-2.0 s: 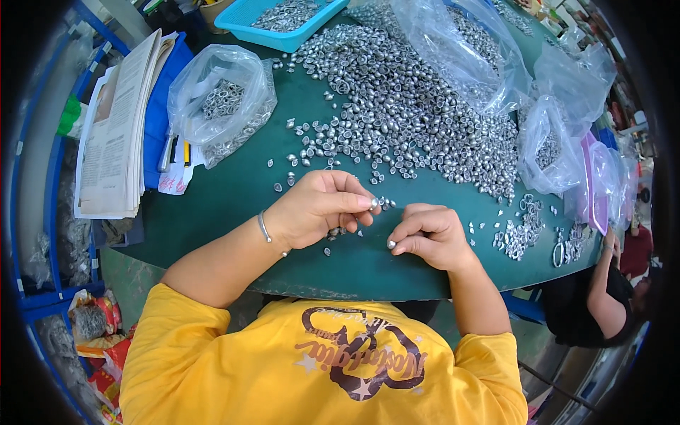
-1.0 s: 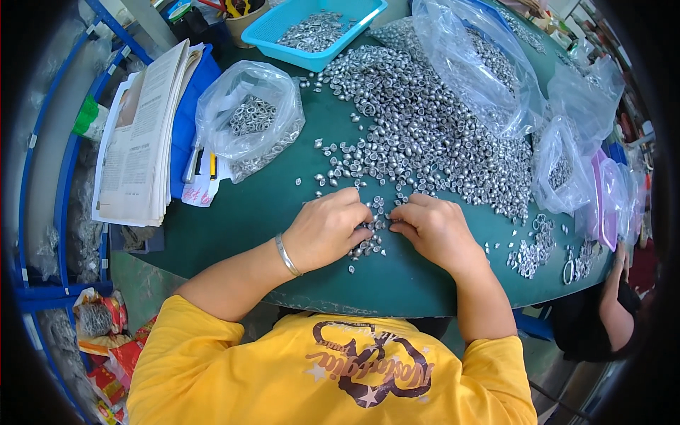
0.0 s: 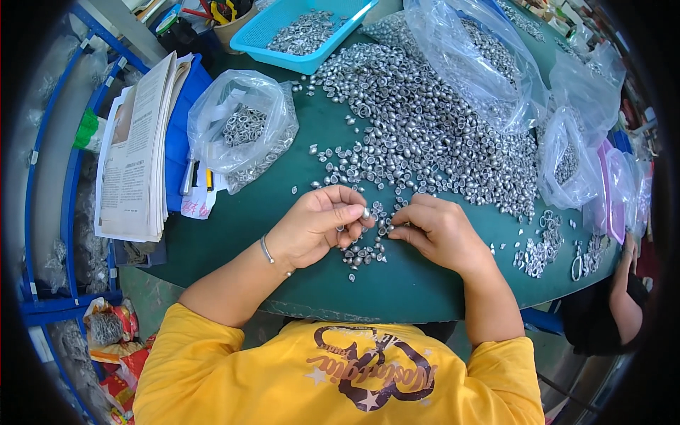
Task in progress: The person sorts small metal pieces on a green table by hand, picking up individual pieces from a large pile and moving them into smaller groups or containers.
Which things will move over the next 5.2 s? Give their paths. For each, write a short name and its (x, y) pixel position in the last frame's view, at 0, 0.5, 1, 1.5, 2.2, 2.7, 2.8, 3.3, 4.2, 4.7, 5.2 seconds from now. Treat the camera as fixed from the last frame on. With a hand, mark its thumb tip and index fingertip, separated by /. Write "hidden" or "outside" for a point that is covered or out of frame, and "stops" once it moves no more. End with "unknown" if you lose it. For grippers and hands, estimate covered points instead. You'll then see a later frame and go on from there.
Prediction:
handful of small silver metal pieces: (364, 214) (371, 228) (374, 231) (373, 224) (375, 223) (376, 223) (368, 218) hidden hidden hidden (337, 192)
handful of small silver metal pieces: (390, 228) (386, 230) (398, 215) (399, 206) (393, 223) (389, 236) (399, 232) (405, 223) (413, 210) (410, 217) (407, 224)
left hand: (358, 204)/(366, 204) (360, 219)/(371, 219) (362, 226)/(374, 221) (359, 223)/(370, 213) (369, 221)/(372, 214) (369, 221)/(368, 221) (362, 211)/(361, 218) (367, 215)/(364, 206) (360, 199)/(360, 192) (356, 200)/(356, 193) (362, 196)/(363, 190)
right hand: (398, 232)/(401, 223) (386, 237)/(390, 224) (404, 217)/(393, 217) (406, 208)/(404, 200) (388, 240)/(386, 231) (392, 238)/(391, 232) (408, 236)/(405, 230) (385, 231)/(385, 221) (413, 199)/(405, 197) (373, 231)/(371, 224) (406, 230)/(403, 222)

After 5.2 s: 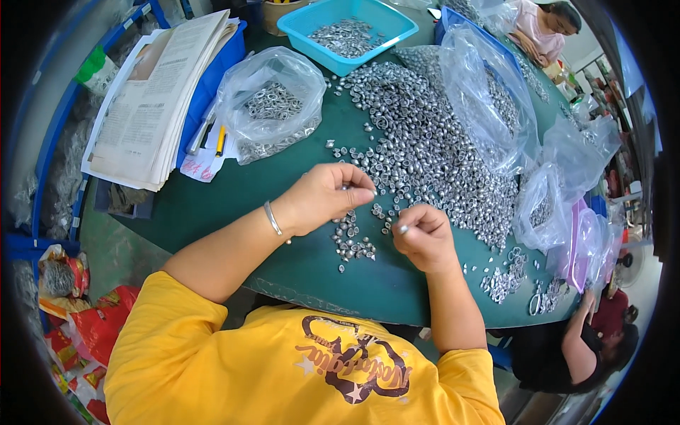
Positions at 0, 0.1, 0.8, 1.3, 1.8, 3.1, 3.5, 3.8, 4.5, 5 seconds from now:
handful of small silver metal pieces: (346, 187) (338, 173) (329, 186) (330, 188) (325, 178) (313, 182) (340, 200) (337, 183) (338, 186) (295, 172)
handful of small silver metal pieces: (405, 228) (423, 226) (404, 218) (391, 212) hidden hidden (397, 214) (395, 216) (390, 222) (387, 216)
left hand: (368, 196)/(370, 191) (359, 182)/(362, 175) (344, 200)/(353, 174) (351, 195)/(358, 190) (346, 186)/(352, 173) (330, 197)/(329, 190) (339, 193)/(350, 190) (334, 182)/(347, 176) (333, 183)/(342, 178) (311, 187)/(304, 180)
right hand: (402, 233)/(402, 225) (409, 222)/(406, 217) (364, 206)/(365, 207) (393, 197)/(384, 196) (354, 202)/(357, 196) (359, 222)/(358, 214) (382, 223)/(378, 217) (374, 218)/(371, 216) (363, 231)/(359, 225) (366, 217)/(364, 215)

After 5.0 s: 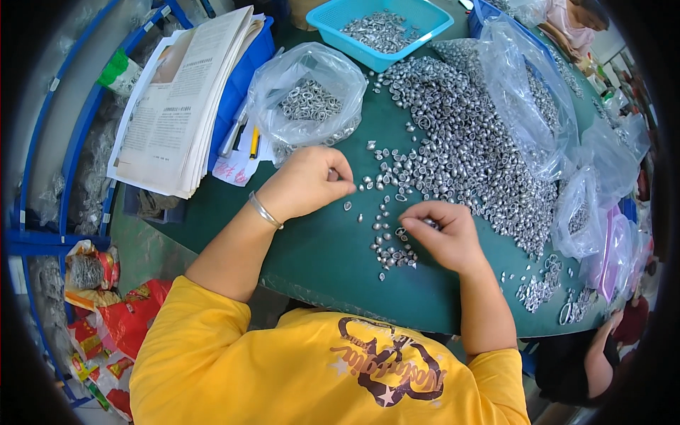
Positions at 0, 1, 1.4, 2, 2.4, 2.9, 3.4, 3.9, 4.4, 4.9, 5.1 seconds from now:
handful of small silver metal pieces: (334, 175) (358, 209) (361, 207) (365, 204) (366, 202) (356, 205) (359, 203) (361, 204) (363, 205) (365, 207) (369, 207)
handful of small silver metal pieces: (430, 223) hidden hidden hidden hidden hidden (463, 229) (440, 239) (422, 246) (468, 244) (466, 243)
left hand: (351, 190)/(344, 183) (381, 231)/(379, 225) (376, 243)/(377, 233) (386, 216)/(391, 209) (384, 216)/(396, 203) (377, 210)/(383, 207) (384, 214)/(387, 209) (389, 225)/(389, 219) (384, 249)/(388, 241) (386, 215)/(385, 209) (395, 229)/(401, 222)
right hand: (409, 224)/(406, 221) (406, 233)/(401, 228) (405, 243)/(392, 232) (407, 229)/(407, 222) (405, 234)/(397, 222) (408, 233)/(398, 223) (451, 219)/(442, 221) (409, 243)/(415, 237) (412, 246)/(412, 240) (463, 224)/(456, 234) (427, 234)/(427, 231)

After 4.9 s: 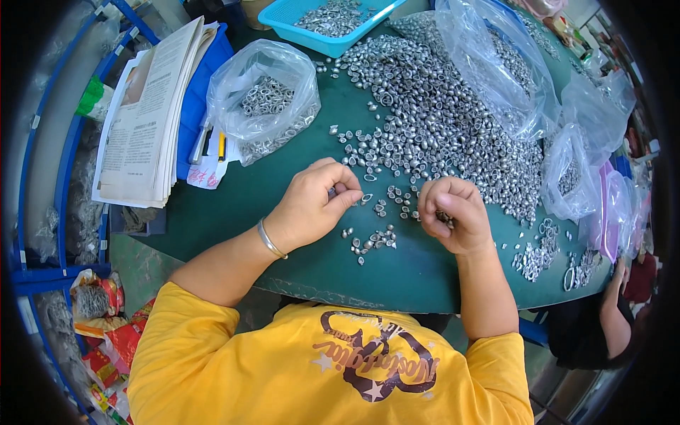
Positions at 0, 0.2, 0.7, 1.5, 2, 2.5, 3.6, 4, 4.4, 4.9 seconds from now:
handful of small silver metal pieces: (334, 192) (337, 192) (347, 192) (362, 200) (352, 205) (342, 209) (342, 198) (349, 195) (384, 212) hidden
handful of small silver metal pieces: (443, 216) (440, 215) (434, 213) (424, 211) (429, 214) (434, 218) (420, 218) (416, 218) (390, 221) hidden
left hand: (356, 198)/(354, 192) (369, 211)/(373, 203) (370, 196)/(375, 192) (362, 196)/(373, 193) (352, 243)/(354, 234) (365, 226)/(367, 221) (360, 200)/(372, 191) (359, 193)/(371, 184) (403, 211)/(405, 206) (364, 187)/(369, 178)
right hand: (434, 195)/(428, 206) (401, 211)/(401, 208) (381, 243)/(381, 237) (419, 189)/(410, 194) (391, 248)/(386, 238) (414, 236)/(413, 228) (390, 234)/(396, 221) (413, 191)/(399, 207) (390, 180)/(369, 192) (539, 56)/(524, 55)

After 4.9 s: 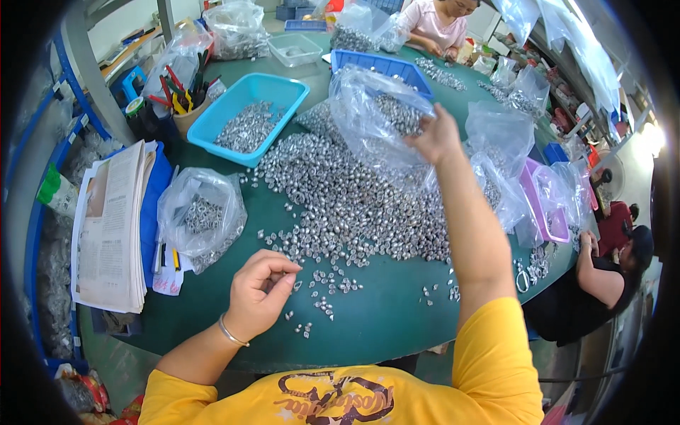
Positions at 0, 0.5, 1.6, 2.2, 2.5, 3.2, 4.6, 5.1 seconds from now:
small bunch of silver metal pieces: hidden hidden (319, 282) (318, 275) (318, 272) (295, 263) stops
small bunch of silver metal pieces: hidden hidden (387, 272) (365, 266) (354, 291) (353, 287) (349, 258) (360, 253)
left hand: (290, 277)/(292, 270) (303, 324)/(304, 304) (310, 280)/(320, 276) (311, 280)/(309, 276) (314, 274)/(315, 271) (299, 262)/(299, 256) (315, 259)/(317, 255) (322, 271)/(319, 266)
right hand: (430, 108)/(418, 112) (369, 277)/(366, 271) (386, 269)/(381, 266) (366, 271)/(365, 270) (363, 295)/(363, 290) (358, 289)/(359, 283) (352, 257)/(347, 260) (355, 250)/(352, 251)

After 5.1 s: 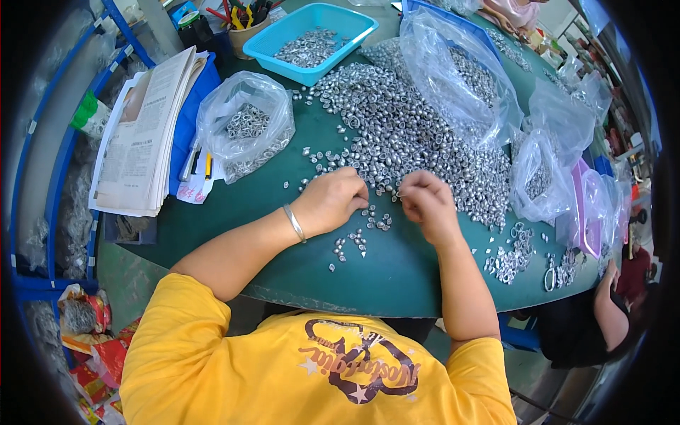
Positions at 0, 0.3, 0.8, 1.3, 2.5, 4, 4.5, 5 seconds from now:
small bunch of silver metal pieces: (344, 185) (345, 183) (346, 178) (362, 189) hidden hidden hidden (373, 215)
small bunch of silver metal pieces: (411, 193) (419, 191) (432, 189) (396, 186) (445, 200) (429, 204) (412, 213) (416, 214)
left hand: (366, 205)/(364, 199) (365, 199)/(366, 195) (369, 188)/(367, 185) (367, 195)/(368, 190) (374, 213)/(375, 211) (372, 218)/(371, 214) stops
right hand: (406, 188)/(403, 189) (383, 198)/(384, 192) (426, 178)/(426, 178) (402, 186)/(402, 185) (421, 201)/(419, 200) (418, 188)/(418, 193) (402, 216)/(398, 215) (397, 217)/(397, 215)

